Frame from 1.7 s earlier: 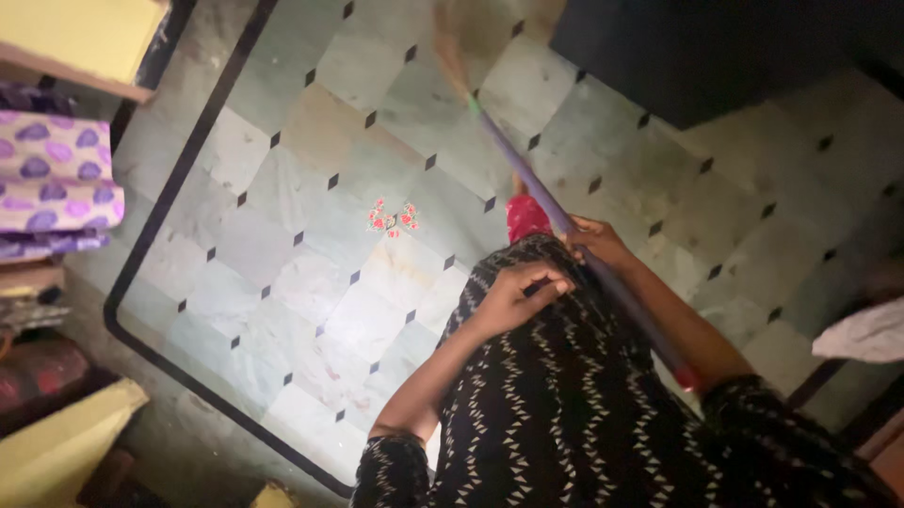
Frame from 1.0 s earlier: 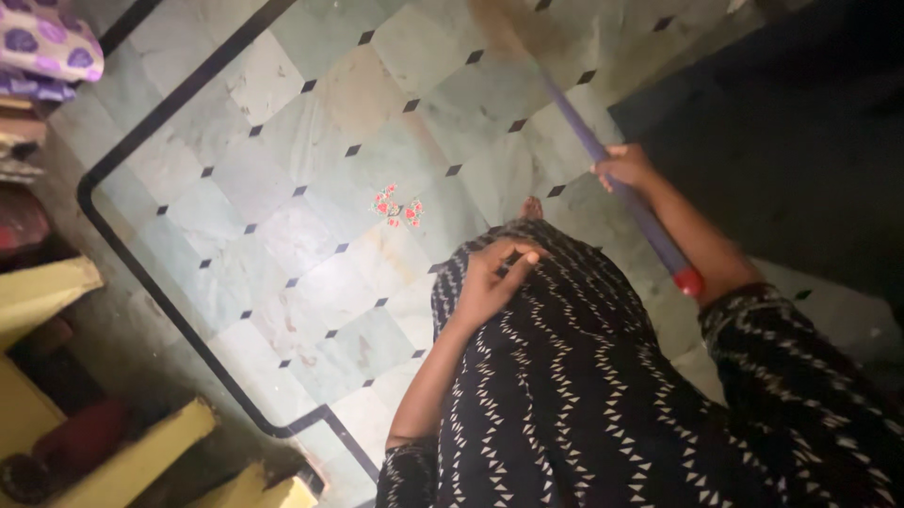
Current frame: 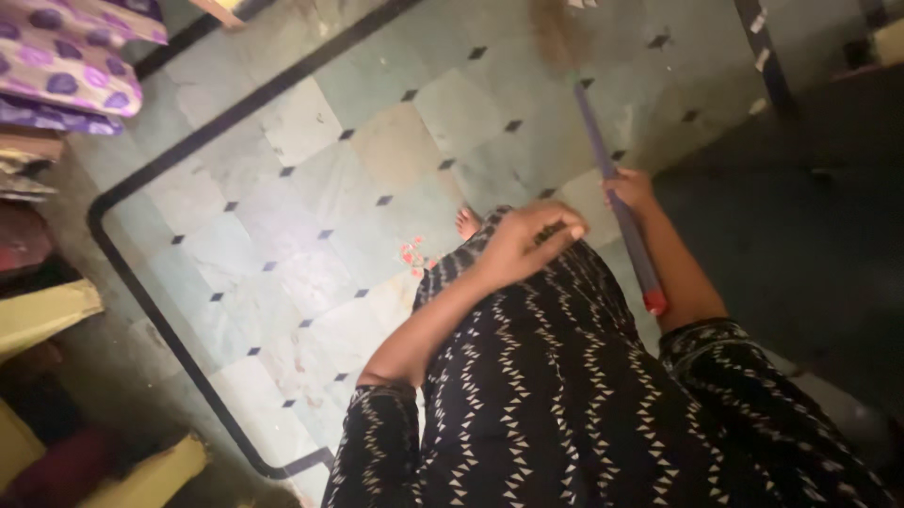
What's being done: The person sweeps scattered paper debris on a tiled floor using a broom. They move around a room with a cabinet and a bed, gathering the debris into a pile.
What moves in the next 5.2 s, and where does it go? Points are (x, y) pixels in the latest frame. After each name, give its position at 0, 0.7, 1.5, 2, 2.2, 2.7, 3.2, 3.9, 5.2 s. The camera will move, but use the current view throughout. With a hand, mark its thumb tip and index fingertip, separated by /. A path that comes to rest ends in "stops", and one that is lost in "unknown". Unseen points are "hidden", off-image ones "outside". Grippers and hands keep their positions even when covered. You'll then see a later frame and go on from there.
purple-handled grass broom: (605, 162) (518, 144) (667, 65) (673, 92) (628, 120) (676, 134) (696, 120) (697, 186) (647, 84)
left hand: (579, 232)/(584, 224) (543, 161)/(547, 156) (594, 145)/(598, 144) (596, 144)/(598, 141) (605, 142)/(611, 138) (591, 137)/(594, 135) (594, 139)/(597, 136) (597, 132)/(600, 133) (659, 75)/(659, 75)
right hand: (596, 178)/(598, 176) (545, 179)/(539, 165) (654, 78)/(657, 84) (665, 104)/(663, 107) (635, 144)/(632, 141) (671, 170)/(672, 167) (686, 136)/(687, 120) (696, 222)/(694, 209) (658, 123)/(660, 94)

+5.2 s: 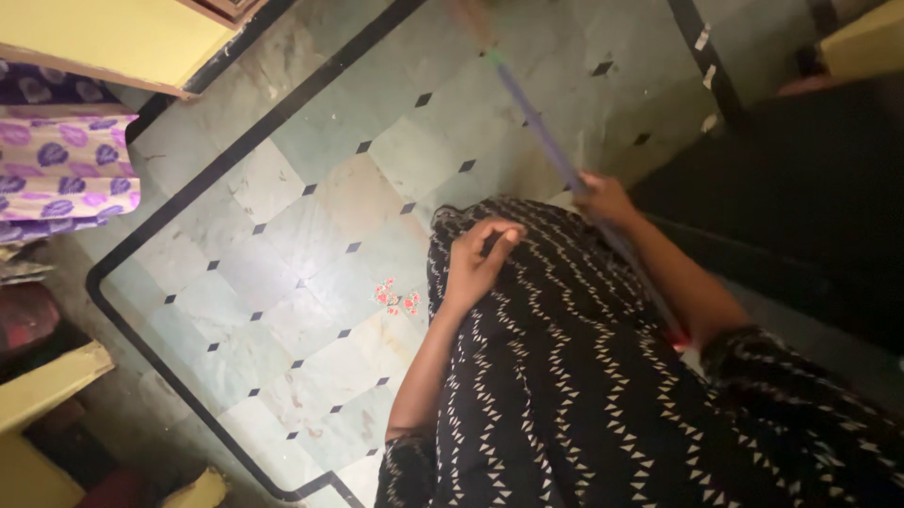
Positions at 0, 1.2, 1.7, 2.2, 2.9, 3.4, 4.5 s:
purple-handled grass broom: (562, 165) (524, 45) outside outside outside outside (609, 53)
left hand: (514, 234)/(517, 231) (519, 16)/(525, 25) outside outside outside outside outside
right hand: (574, 204)/(577, 171) (536, 100)/(540, 77) outside outside outside outside (592, 88)/(610, 74)

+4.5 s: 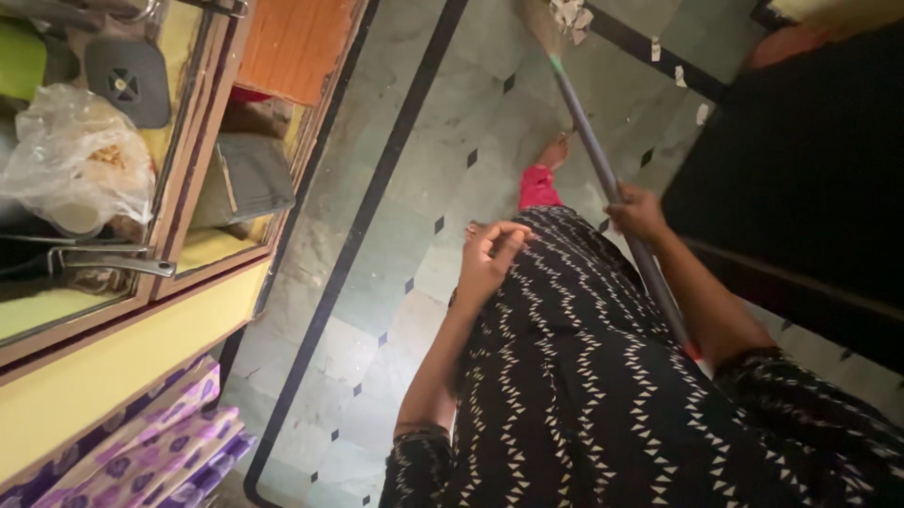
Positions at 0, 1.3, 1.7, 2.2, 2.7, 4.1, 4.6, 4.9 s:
purple-handled grass broom: (603, 172) (624, 85) (627, 49) outside outside (598, 90) (542, 56) (566, 24)
pile of white paper scraps: (571, 17) (571, 17) (571, 17) (571, 17) (571, 17) outside outside outside
left hand: (519, 234)/(525, 231) (634, 7)/(638, 13) outside outside outside outside outside outside
right hand: (605, 210)/(611, 184) (639, 133)/(644, 104) (628, 101)/(645, 67) (575, 58)/(584, 41) (552, 49)/(580, 15) (583, 128)/(605, 107) (530, 83)/(551, 52) (552, 60)/(576, 42)

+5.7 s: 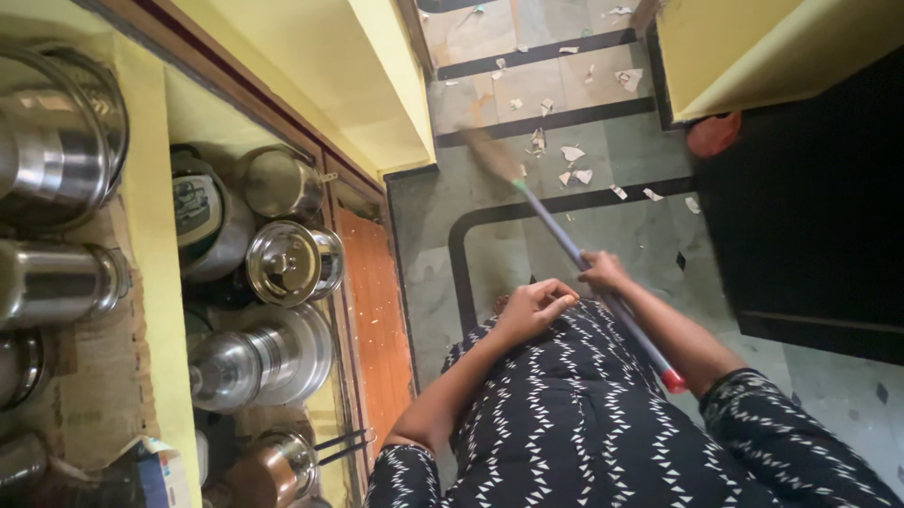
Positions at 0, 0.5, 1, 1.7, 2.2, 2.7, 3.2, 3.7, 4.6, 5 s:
purple-handled grass broom: (572, 251) (569, 305) (615, 266) (667, 326) (645, 304) (627, 309) (610, 294) (671, 311) (663, 344) (658, 334)
left hand: (570, 300)/(572, 299) (568, 279)/(572, 278) (565, 289)/(567, 288) (576, 301)/(579, 297) (565, 290)/(568, 288) (562, 286)/(566, 285) (567, 287)/(573, 288) (611, 307)/(613, 306) (609, 311)/(615, 310) (602, 300)/(607, 300)
right hand: (578, 280)/(581, 257) (579, 317)/(564, 298) (622, 290)/(621, 262) (687, 354)/(681, 321) (655, 339)/(648, 300) (639, 343)/(637, 308) (627, 349)/(634, 311) (661, 402)/(684, 376) (651, 367)/(653, 359) (654, 372)/(670, 354)

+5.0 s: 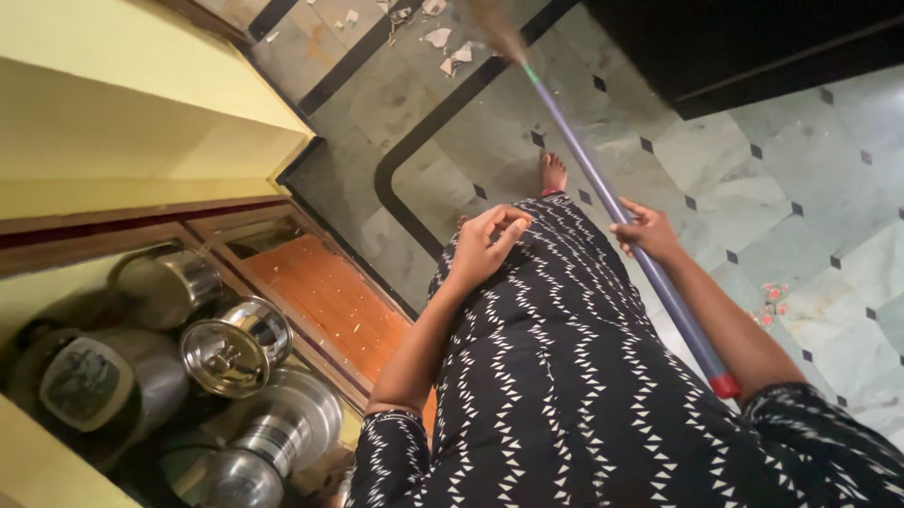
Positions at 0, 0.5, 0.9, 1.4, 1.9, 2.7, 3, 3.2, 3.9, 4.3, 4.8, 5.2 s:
purple-handled grass broom: (600, 190) (582, 144) (556, 150) (656, 238) (553, 183) (554, 117) (577, 45) (597, 12) outside outside outside outside
pile of white paper scraps: (439, 38) (439, 38) (435, 39) (407, 19) stops
left hand: (521, 223)/(526, 218) (521, 220)/(525, 214) (518, 219)/(522, 213) (540, 215)/(543, 210) (547, 220)/(548, 213) (520, 174)/(521, 169) (576, 85)/(578, 84) (611, 46)/(610, 44) outside outside outside outside
right hand: (613, 229)/(621, 200) (577, 166)/(576, 156) (565, 178)/(569, 151) (660, 256)/(656, 250) (571, 206)/(561, 196) (566, 142)/(561, 124) (598, 82)/(596, 59) (609, 43)/(605, 44) outside outside outside outside

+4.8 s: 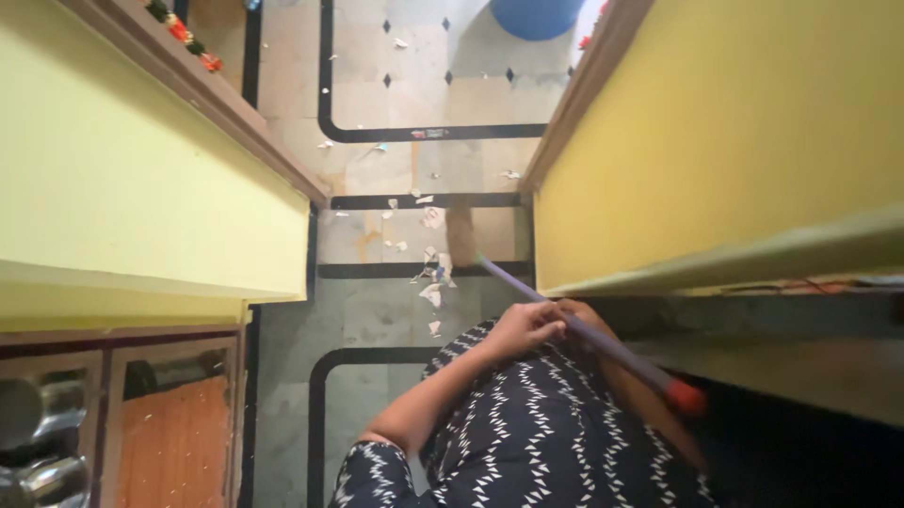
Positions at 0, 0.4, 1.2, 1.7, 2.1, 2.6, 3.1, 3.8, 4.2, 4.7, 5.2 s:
purple-handled grass broom: (548, 306) (525, 253) (537, 239) (531, 262) (520, 242) (505, 182) (509, 182) (499, 198) (498, 203) (504, 169) (487, 177)
left hand: (563, 325)/(564, 323) (535, 288)/(529, 264) (541, 260)/(533, 244) (530, 283)/(515, 268) (525, 293)/(511, 282) (520, 298)/(507, 286) (520, 298)/(508, 288) (518, 306)/(506, 295) (520, 302)/(508, 291) (518, 296)/(506, 286) (518, 290)/(508, 280)
right hand: (559, 317)/(548, 315) (540, 266)/(522, 248) (527, 242)/(508, 236) (503, 264)/(500, 263) (490, 245)/(485, 243) (464, 159)/(465, 163) (470, 152)/(472, 155) (464, 177)/(465, 179) (456, 185)/(459, 187) (449, 167)/(449, 175) (434, 179)/(427, 175)

